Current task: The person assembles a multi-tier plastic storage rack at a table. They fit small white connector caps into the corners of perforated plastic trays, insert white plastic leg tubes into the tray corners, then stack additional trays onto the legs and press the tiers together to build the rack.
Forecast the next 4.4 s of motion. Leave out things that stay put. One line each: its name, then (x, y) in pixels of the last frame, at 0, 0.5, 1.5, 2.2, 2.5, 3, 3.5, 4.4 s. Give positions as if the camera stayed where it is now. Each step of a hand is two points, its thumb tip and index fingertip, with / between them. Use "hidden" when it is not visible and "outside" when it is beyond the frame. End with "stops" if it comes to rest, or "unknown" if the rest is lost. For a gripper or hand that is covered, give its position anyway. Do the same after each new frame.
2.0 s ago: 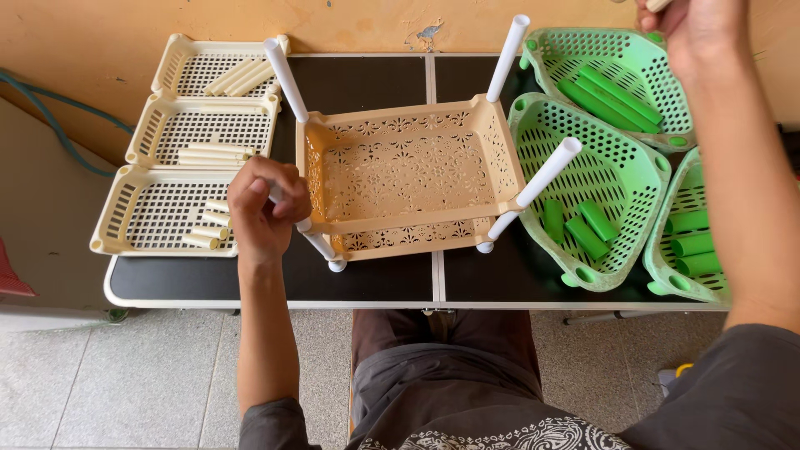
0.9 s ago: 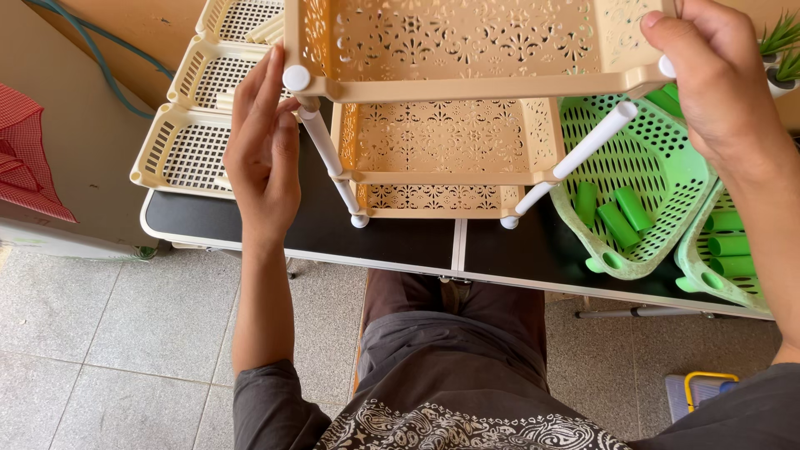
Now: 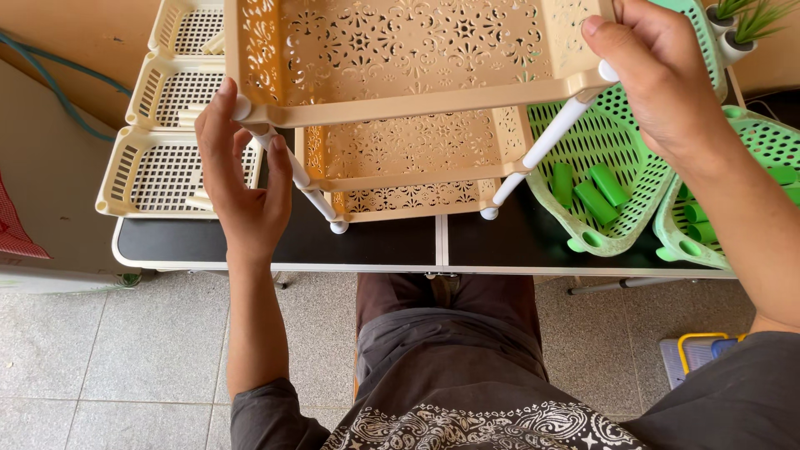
left hand: (268, 137)/(232, 100) (274, 133)/(224, 91) (257, 133)/(221, 84) (226, 103)/(284, 162) (234, 100)/(276, 160) (223, 100)/(270, 159) (216, 100)/(275, 157) (228, 99)/(277, 123)
right hand: (596, 29)/(577, 38) (589, 36)/(577, 52) (595, 46)/(529, 57) (599, 55)/(529, 109) (602, 54)/(533, 107) (596, 56)/(533, 105) (588, 63)/(530, 108) (585, 67)/(529, 112)

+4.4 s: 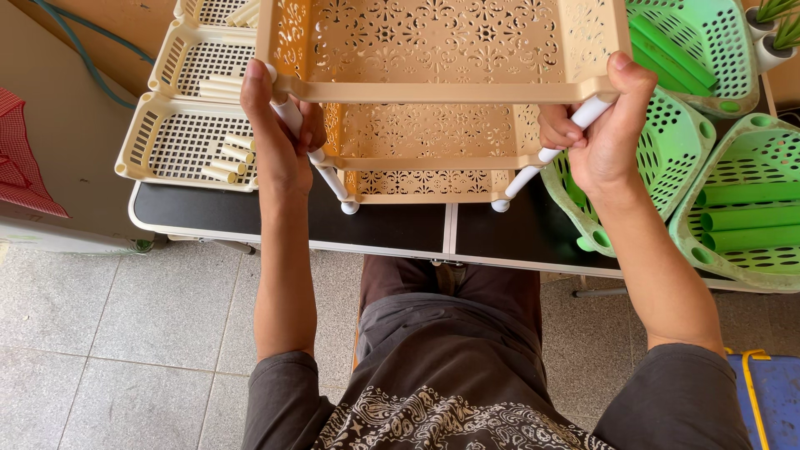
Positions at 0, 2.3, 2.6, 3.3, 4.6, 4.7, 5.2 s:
beige perforated tray with white corner caps: (438, 37) hidden (424, 43) (419, 47) stops
beige two-tier rack with white legs: (425, 140) hidden (405, 148) stops
left hand: (253, 69)/(300, 97) (279, 125)/(248, 99) (316, 109)/(280, 71) (311, 77)/(292, 67) (275, 39)/(331, 119) (280, 46)/(318, 126) (280, 49)/(320, 124)

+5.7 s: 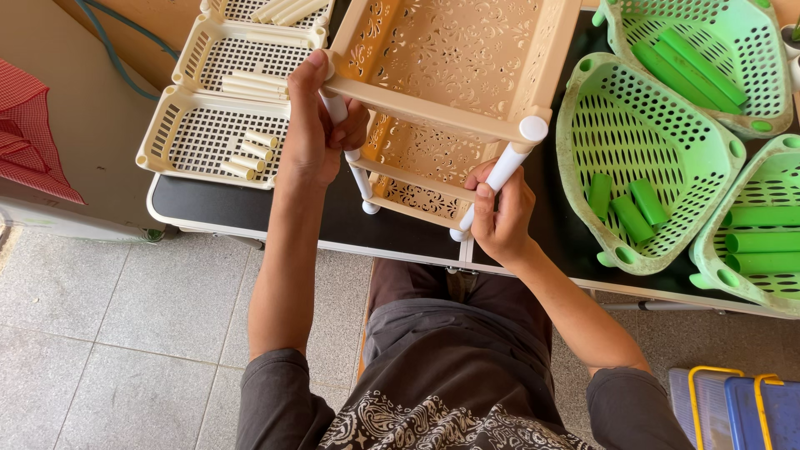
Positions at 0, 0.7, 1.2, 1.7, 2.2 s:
beige perforated tray with white corner caps: (450, 53) (493, 4) (488, 23) (462, 42) (467, 36)
beige two-tier rack with white legs: (428, 156) (479, 123) (448, 132) (447, 143) (449, 140)
left hand: (311, 57)/(339, 121) (434, 132)/(407, 60) (222, 26)/(288, 14) (249, 34)/(326, 92) (273, 17)/(351, 72)
right hand: (480, 183)/(483, 179) (641, 47)/(611, 66) (670, 17)/(640, 22) (610, 35)/(586, 31) (613, 33)/(589, 20)

